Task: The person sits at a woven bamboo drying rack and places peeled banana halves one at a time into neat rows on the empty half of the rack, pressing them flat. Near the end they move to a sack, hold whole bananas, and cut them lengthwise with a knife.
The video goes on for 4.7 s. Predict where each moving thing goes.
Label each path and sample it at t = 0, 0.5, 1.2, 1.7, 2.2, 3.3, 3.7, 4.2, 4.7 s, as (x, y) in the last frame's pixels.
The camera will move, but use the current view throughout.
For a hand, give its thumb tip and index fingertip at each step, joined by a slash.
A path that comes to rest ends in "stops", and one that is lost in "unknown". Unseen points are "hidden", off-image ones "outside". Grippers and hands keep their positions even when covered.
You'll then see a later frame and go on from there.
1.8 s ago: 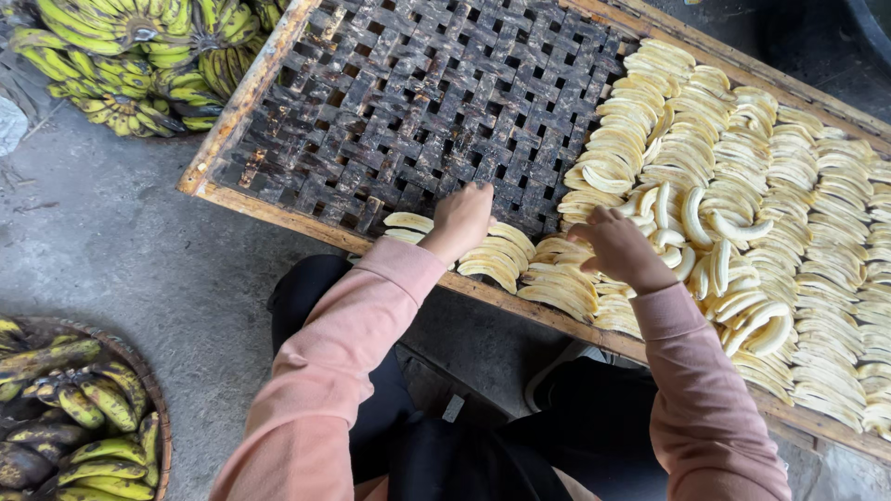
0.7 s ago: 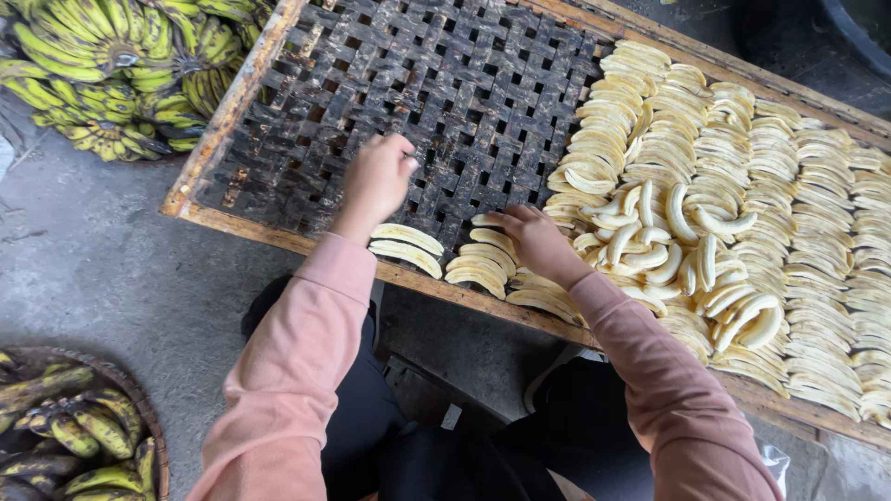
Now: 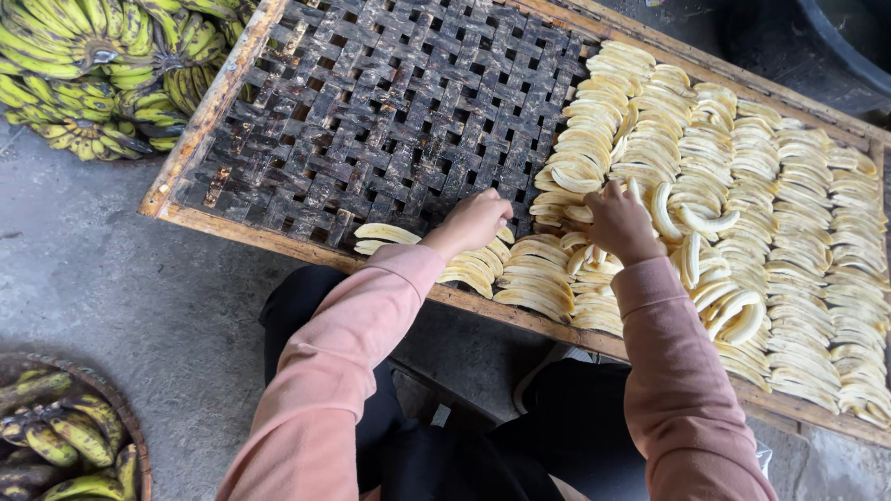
peeled banana slice: hidden hidden (481, 192) (490, 174) (501, 210) (506, 208) (506, 208) hidden hidden
peeled banana slice: hidden hidden (440, 164) (474, 157) (461, 136) (476, 166) (508, 183) (513, 191) (513, 191)
peeled banana slice: hidden hidden hidden hidden hidden hidden hidden (629, 198) (518, 167)
left hand: (504, 220)/(508, 219) (534, 219)/(539, 181) (476, 163)/(478, 168) (489, 177)/(483, 159) (464, 140)/(473, 131) (473, 155)/(472, 152) (482, 183)/(477, 155) (501, 194)/(514, 163) (476, 177)/(494, 131)
right hand: (593, 224)/(586, 204) (602, 196)/(598, 185) (488, 198)/(485, 176) (493, 205)/(491, 187) (515, 216)/(510, 205) (519, 198)/(512, 186) (526, 179)/(518, 174) (634, 209)/(624, 189) (524, 170)/(520, 155)

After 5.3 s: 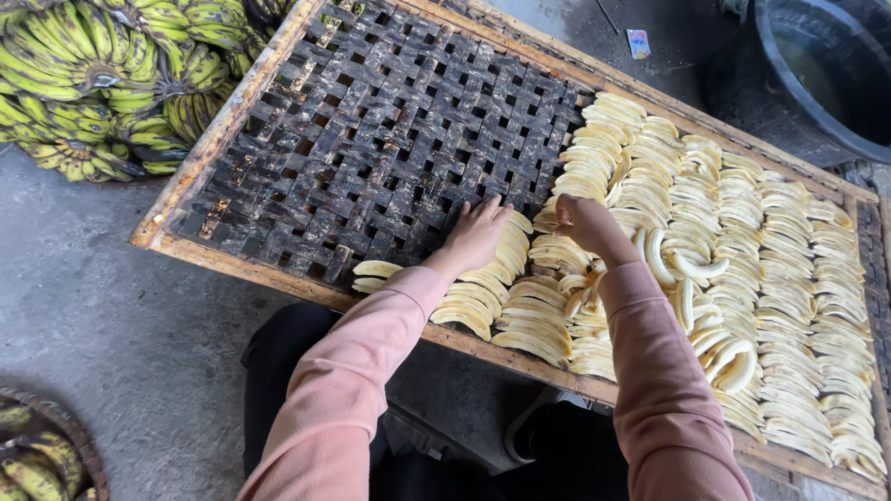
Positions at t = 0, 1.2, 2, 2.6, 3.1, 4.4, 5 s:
peeled banana slice: hidden hidden hidden (590, 266) (528, 189) (523, 190) hidden
left hand: (487, 236)/(510, 204) (485, 231)/(487, 204) (496, 253)/(490, 207) (497, 266)/(494, 221) (484, 218)/(481, 200) (455, 198)/(464, 191) (455, 205)/(465, 198)
right hand: (553, 230)/(560, 214) (571, 299)/(565, 281) (556, 199)/(545, 182) (593, 275)/(589, 261) (539, 187)/(542, 182) (522, 183)/(525, 178) (632, 309)/(613, 280)

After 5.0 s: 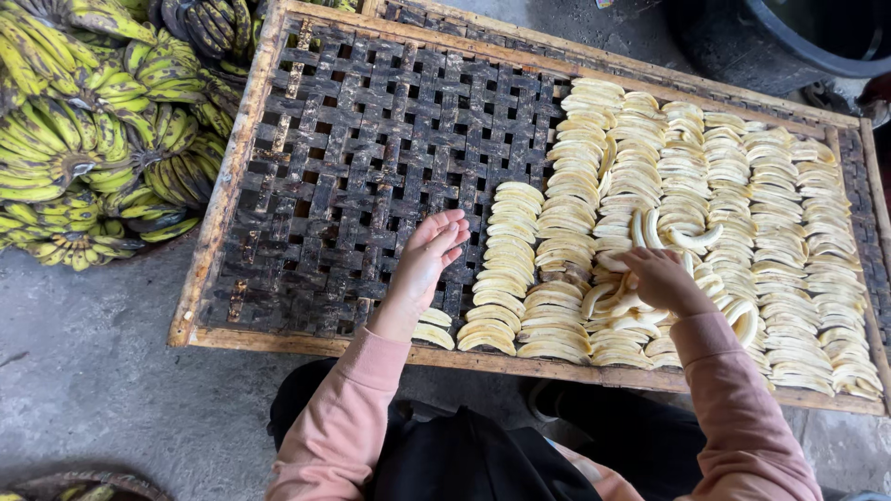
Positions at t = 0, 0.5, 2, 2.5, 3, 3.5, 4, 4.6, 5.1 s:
peeled banana slice: hidden hidden (435, 216) (451, 218) (516, 167) (524, 162) stops
left hand: (456, 227)/(463, 215) (466, 225)/(473, 214) (424, 212)/(449, 199) (455, 224)/(452, 217) (459, 234)/(460, 217) (460, 236)/(462, 222) (506, 317)/(487, 274) (466, 307)/(464, 288) (427, 266)/(431, 237)
right hand: (637, 279)/(614, 254) (591, 315)/(574, 282) (522, 151)/(518, 143) (500, 177)/(496, 165) (516, 154)/(510, 150) (539, 283)/(534, 263) (640, 323)/(649, 301) (476, 322)/(479, 311) (487, 310)/(478, 307)

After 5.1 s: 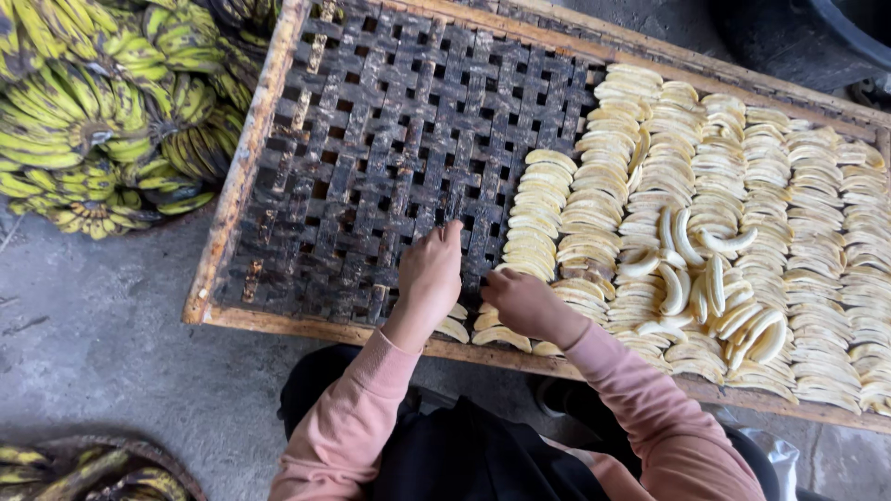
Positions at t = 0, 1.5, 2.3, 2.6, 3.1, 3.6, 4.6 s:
peeled banana slice: hidden hidden (713, 278) (582, 137) (557, 137) stops
left hand: (443, 255)/(449, 225) (457, 255)/(463, 233) (482, 262)/(480, 241) (476, 259)/(474, 238) (467, 258)/(463, 235) (472, 266)/(478, 247) (490, 277)/(488, 257)
right hand: (501, 302)/(493, 298) (642, 312)/(676, 298) (696, 291)/(722, 277) (562, 133)/(558, 125) (591, 104)/(595, 91) (657, 313)/(709, 308) (682, 309)/(695, 315)

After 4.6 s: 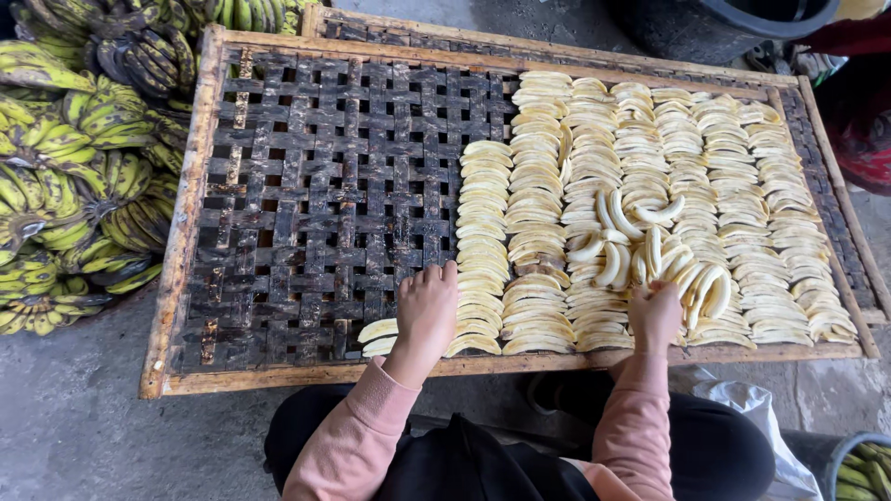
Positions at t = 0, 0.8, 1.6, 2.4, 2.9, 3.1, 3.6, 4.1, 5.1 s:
peeled banana slice: hidden (438, 269) (448, 267) (452, 273) (475, 284) (444, 281) (356, 261) (383, 260) (411, 263)
peeled banana slice: hidden hidden hidden hidden (488, 232) (490, 266) (446, 237) (490, 138) (490, 140)
peeled banana slice: hidden hidden hidden hidden (480, 232) (424, 266) (343, 251) (390, 239) (486, 122)
left hand: (453, 290)/(446, 271) (440, 253)/(441, 241) (457, 252)/(457, 238) (464, 257)/(463, 242) (476, 255)/(480, 257) (448, 246)/(445, 246) (313, 255)/(333, 232) (367, 233)/(378, 227) (414, 241)/(408, 241)
right hand: (641, 283)/(654, 286) (612, 227)/(613, 209) (611, 211)/(607, 196) (580, 235)/(578, 213) (507, 252)/(502, 236) (464, 242)/(447, 232) (454, 248)/(449, 226) (477, 124)/(474, 119) (470, 112)/(465, 104)

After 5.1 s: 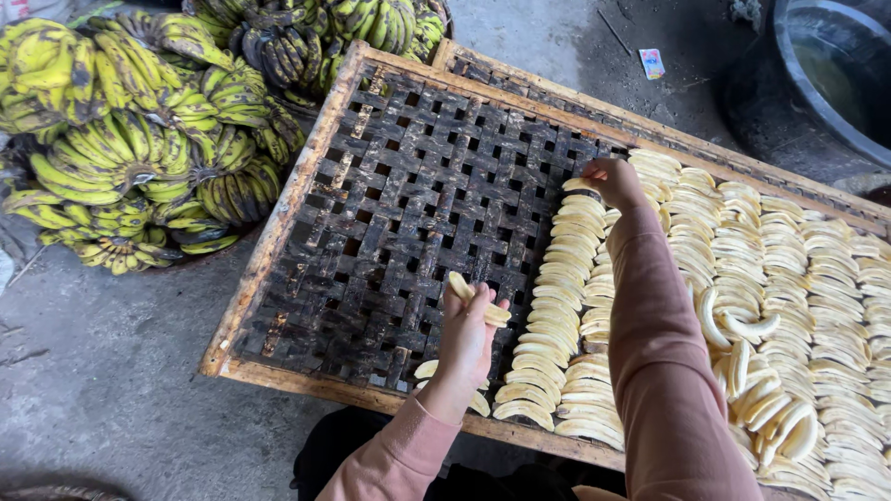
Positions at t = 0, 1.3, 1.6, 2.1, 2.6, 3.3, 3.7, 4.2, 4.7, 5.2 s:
peeled banana slice: (480, 308) (495, 317) (497, 318) (493, 315) (587, 168) stops
left hand: (485, 284)/(477, 282) (487, 304)/(493, 293) (488, 307)/(493, 296) (497, 313)/(439, 283) (498, 303)/(456, 285) (494, 307)/(458, 286) (493, 310)/(464, 286) (502, 306)/(474, 282) (506, 304)/(478, 280) (516, 306)/(495, 283)
right hand: (569, 172)/(566, 163) (583, 164)/(581, 160) (550, 185)/(553, 180) (485, 300)/(475, 295) (596, 151)/(590, 142) (707, 355)/(713, 337) (673, 364)/(705, 369) (675, 357)/(716, 356) (696, 351)/(708, 342) (679, 330)/(684, 316)

